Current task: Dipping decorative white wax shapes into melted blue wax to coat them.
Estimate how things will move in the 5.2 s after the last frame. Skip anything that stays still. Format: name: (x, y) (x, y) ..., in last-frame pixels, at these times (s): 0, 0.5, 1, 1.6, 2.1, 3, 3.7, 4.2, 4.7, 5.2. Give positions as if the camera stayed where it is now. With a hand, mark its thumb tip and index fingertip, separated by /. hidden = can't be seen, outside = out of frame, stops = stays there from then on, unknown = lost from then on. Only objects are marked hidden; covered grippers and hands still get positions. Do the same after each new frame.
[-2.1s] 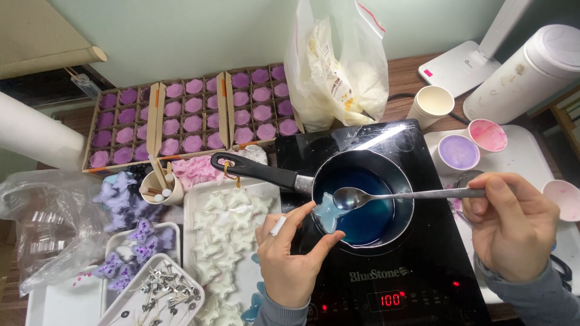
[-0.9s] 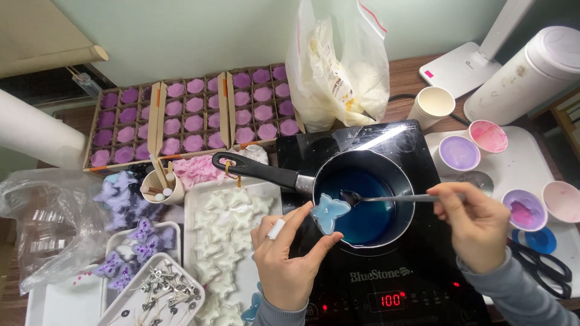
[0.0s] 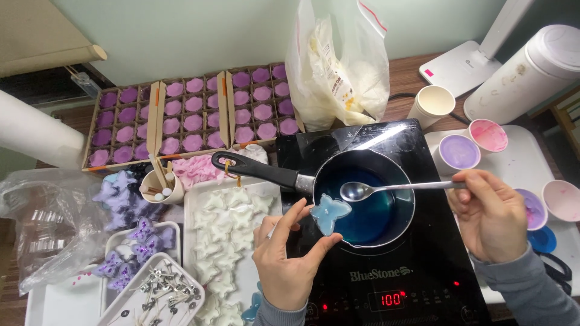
long metal spoon: (406, 187) (412, 189) (412, 218) (407, 200) (398, 209) (387, 207) (386, 198) stops
butterfly-shaped wax candle: (329, 213) (332, 211) (330, 212) (332, 212) (330, 214) (321, 226) (302, 253) (270, 276) (237, 290) (233, 287)
left hand: (337, 238)/(302, 201) (342, 236)/(310, 200) (340, 237)/(307, 201) (339, 237)/(306, 201) (338, 240)/(304, 204) (331, 254)/(295, 217) (312, 284)/(277, 248) (284, 305)/(251, 272) (248, 315)/(217, 285) (235, 308)/(213, 282)
right hand: (476, 177)/(458, 178) (496, 175)/(476, 183) (519, 227)/(507, 221) (484, 201)/(473, 203) (460, 214)/(455, 209) (410, 224)/(414, 215) (328, 269)/(327, 239) (282, 289)/(281, 267) (245, 301)/(244, 281) (243, 295)/(243, 277)

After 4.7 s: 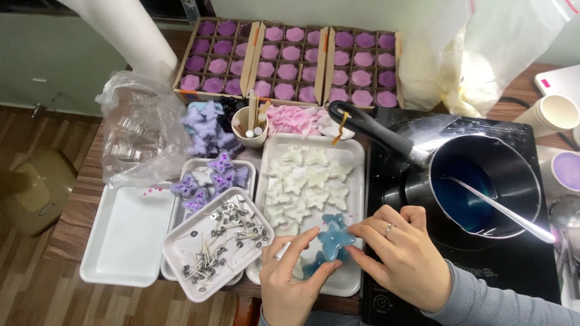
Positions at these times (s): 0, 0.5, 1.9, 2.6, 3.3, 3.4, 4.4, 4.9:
butterfly-shaped wax candle: (334, 239) (317, 237) (315, 220) stops
left hand: (338, 266)/(315, 229) (318, 257)/(300, 227) (314, 235)/(300, 212) (314, 234)/(300, 211) (313, 235)/(301, 211) (314, 236)/(301, 211) (286, 263)/(276, 242) (285, 261)/(276, 246)
right hand: (347, 252)/(352, 232) (328, 247)/(332, 230) (325, 229)/(326, 212) (324, 225)/(327, 216) (327, 227)/(327, 213) (327, 227)/(328, 215) (294, 263)/(291, 239) (295, 266)/(294, 241)

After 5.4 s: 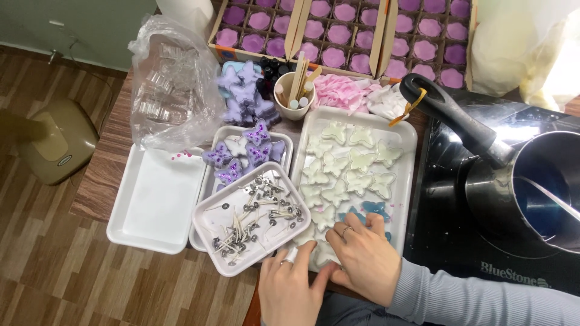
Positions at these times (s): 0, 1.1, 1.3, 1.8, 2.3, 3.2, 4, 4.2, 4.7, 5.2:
long metal spoon: (560, 203) (560, 203) (560, 203) (552, 222) (541, 214) (522, 227) outside outside outside (572, 252)
butterfly-shaped wax candle: (324, 254) (446, 270) (497, 269) (540, 247) (544, 231) (559, 222) (571, 209) (579, 209) stops
left hand: (331, 266)/(311, 241) (432, 293)/(420, 242) (484, 300)/(474, 242) (530, 279)/(518, 223) (545, 268)/(524, 214) (554, 257)/(541, 203) (560, 240)/(555, 192) (568, 239)/(563, 193) (567, 242)/(562, 194) (569, 245)/(558, 195)
right hand: (332, 271)/(332, 239) (471, 301)/(483, 250) (516, 297)/(536, 255) outside outside outside outside outside outside outside

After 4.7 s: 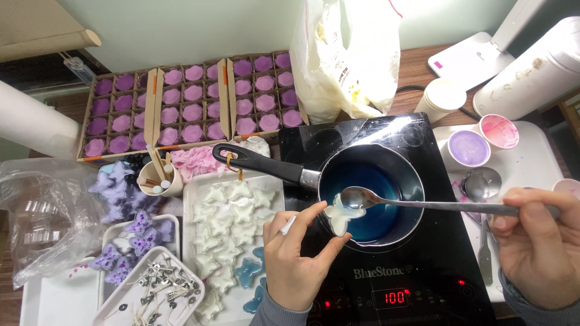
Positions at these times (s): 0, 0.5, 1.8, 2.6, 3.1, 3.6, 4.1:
long metal spoon: (435, 206) (430, 222) (404, 188) (421, 200) (437, 204) (410, 189) (396, 209)
butterfly-shaped wax candle: (343, 213) (343, 214) (328, 212) (337, 210) stops
left hand: (345, 238)/(323, 205) (347, 241)/(322, 206) (334, 236)/(310, 206) (340, 234)/(318, 202) stops
right hand: (529, 207)/(516, 206) (541, 237)/(533, 236) (474, 180)/(459, 181) (517, 197)/(499, 196) (539, 225)/(532, 229) (469, 186)/(460, 182) (442, 197)/(428, 195)

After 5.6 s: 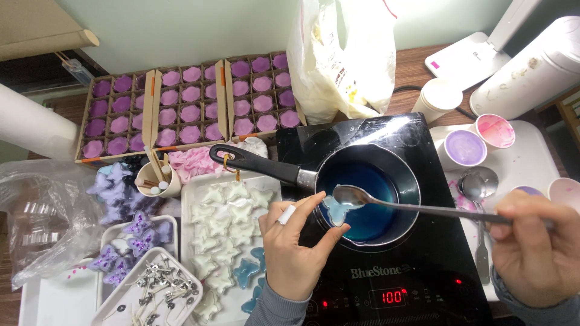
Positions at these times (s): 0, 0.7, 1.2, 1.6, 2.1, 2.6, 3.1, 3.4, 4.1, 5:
long metal spoon: (426, 210) (411, 182) (392, 204) (401, 183) (418, 180) (422, 207) (440, 177) (407, 185) (397, 189) (415, 187)
right hand: (513, 217)/(511, 207) (476, 177)/(465, 177) (435, 190)/(422, 188) (466, 175)/(452, 174) (502, 168)/(482, 173) (517, 209)/(501, 207) (537, 174)/(517, 179) (462, 182)/(455, 176) (457, 178)/(443, 178) (502, 174)/(480, 178)

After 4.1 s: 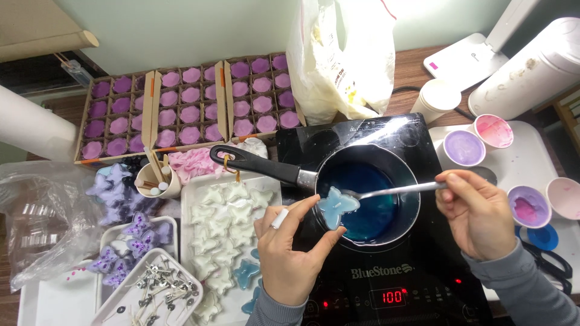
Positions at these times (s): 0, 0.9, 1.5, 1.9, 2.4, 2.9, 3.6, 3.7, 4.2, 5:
long metal spoon: (395, 190) (413, 188) (425, 216) (446, 164) (398, 193) (391, 194) (415, 177) (411, 185) (421, 221) (404, 183)
right hand: (454, 179)/(440, 178) (499, 174)/(477, 178) (523, 225)/(518, 216) (540, 160)/(522, 170) (446, 182)/(436, 178) (442, 183)/(428, 182) (499, 162)/(479, 168) (498, 169)/(477, 168) (502, 229)/(504, 232) (458, 180)/(449, 174)

